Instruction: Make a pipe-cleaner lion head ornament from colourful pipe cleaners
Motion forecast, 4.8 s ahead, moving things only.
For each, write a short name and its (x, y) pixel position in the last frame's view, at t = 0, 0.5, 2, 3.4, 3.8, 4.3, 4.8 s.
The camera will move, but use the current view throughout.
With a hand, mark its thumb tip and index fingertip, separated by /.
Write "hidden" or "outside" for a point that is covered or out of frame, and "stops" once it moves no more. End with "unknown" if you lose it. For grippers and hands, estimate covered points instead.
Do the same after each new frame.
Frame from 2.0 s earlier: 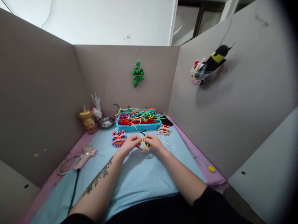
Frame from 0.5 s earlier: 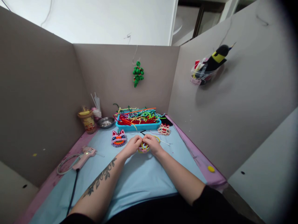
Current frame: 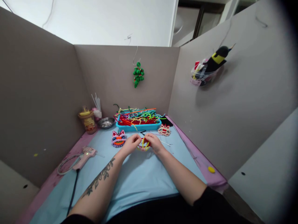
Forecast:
round multicoloured pipe-cleaner frame: (144, 144) (144, 146) (140, 148) (141, 138) (140, 138) (141, 138) (139, 135)
left hand: (142, 139)/(140, 142) (143, 141)/(141, 143) (138, 141)/(137, 143) (138, 135)/(134, 132) stops
right hand: (145, 138)/(145, 140) (143, 141)/(144, 142) (144, 140)/(142, 138) (144, 138)/(143, 136) (144, 139)/(142, 137) (146, 137)/(149, 134) (144, 138)/(145, 136)

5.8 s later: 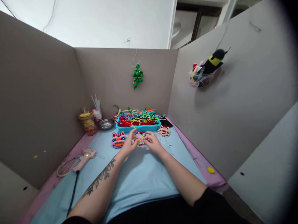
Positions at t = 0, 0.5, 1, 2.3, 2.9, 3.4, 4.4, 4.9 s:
left hand: (139, 139)/(138, 130) (137, 137)/(134, 132) (139, 139)/(136, 134) (136, 139)/(137, 136) (136, 137)/(136, 135) (136, 137)/(135, 135) (140, 137)/(136, 133) (140, 138)/(134, 132)
right hand: (144, 140)/(143, 141) (144, 138)/(144, 138) (144, 138)/(143, 140) (146, 137)/(146, 135) (147, 135)/(147, 134) (146, 137)/(147, 133) (146, 138)/(147, 135) (145, 138)/(146, 136)

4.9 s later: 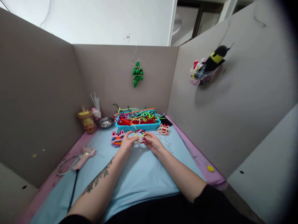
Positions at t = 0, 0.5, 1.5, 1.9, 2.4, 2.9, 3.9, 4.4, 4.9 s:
round multicoloured pipe-cleaner frame: (141, 136) (137, 134) (140, 142) (140, 141) (141, 141) (140, 140) (139, 140) (133, 127) (132, 128)
long red pipe cleaner: hidden hidden hidden hidden hidden (135, 108) (143, 102) (145, 128) (146, 131)
left hand: (140, 136)/(134, 131) (135, 135)/(129, 131) (139, 139)/(135, 136) (139, 138)/(135, 136) (139, 139)/(135, 136) (138, 138)/(135, 136) (137, 137)/(135, 134) (127, 130)/(131, 130) (129, 130)/(130, 131)
right hand: (145, 137)/(146, 134) (145, 137)/(146, 135) (142, 116)/(140, 116) (139, 121)/(139, 121) (141, 121)/(139, 121) (143, 103)/(141, 103) (152, 105)/(151, 104) (154, 127)/(154, 127) (159, 129)/(158, 129)

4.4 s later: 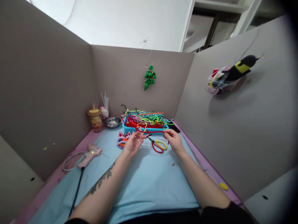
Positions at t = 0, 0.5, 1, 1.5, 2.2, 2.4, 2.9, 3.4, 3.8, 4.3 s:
round multicoloured pipe-cleaner frame: (142, 130) (141, 131) (147, 135) (149, 134) (152, 140) (152, 141) stops
long red pipe cleaner: (154, 132) (155, 136) (162, 141) (164, 141) (167, 139) (167, 139) (166, 138) (166, 139) hidden hidden
left hand: (136, 132)/(139, 133) (138, 133)/(138, 134) (149, 140)/(149, 140) (149, 140)/(149, 138) (149, 143)/(148, 139) (149, 142)/(147, 138) (147, 139)/(145, 136) (151, 140)/(148, 135) (149, 139)/(147, 135) (152, 141)/(149, 135)
right hand: (164, 133)/(164, 133) (169, 135)/(167, 135) (151, 146)/(150, 143) (154, 146)/(151, 143) (157, 145)/(153, 143) (155, 145)/(153, 143) (159, 141)/(158, 142) (157, 142)/(155, 141) (155, 144)/(153, 144) (155, 144)/(155, 146)

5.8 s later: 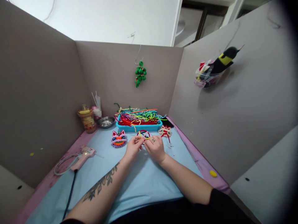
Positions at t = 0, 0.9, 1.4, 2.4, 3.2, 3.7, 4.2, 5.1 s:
long red pipe cleaner: (167, 135) (167, 134) (167, 135) (163, 136) (164, 139) (166, 143) (165, 142) (146, 141)
left hand: (145, 138)/(142, 139) (144, 139)/(138, 138) (143, 138)/(137, 136) (143, 140)/(140, 136) (143, 140)/(140, 136) (144, 140)/(140, 135) (142, 139)/(138, 133) (142, 139)/(138, 132)
right hand: (145, 142)/(147, 146) (146, 142)/(148, 145) (144, 143)/(144, 142) (145, 142)/(142, 138) (145, 142)/(144, 142) stops

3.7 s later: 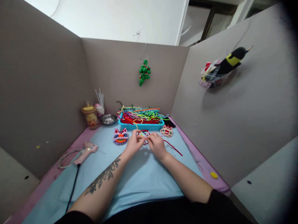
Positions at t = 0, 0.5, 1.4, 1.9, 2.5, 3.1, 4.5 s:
long red pipe cleaner: (167, 142) (167, 142) (147, 139) (147, 138) (147, 138) hidden (147, 136)

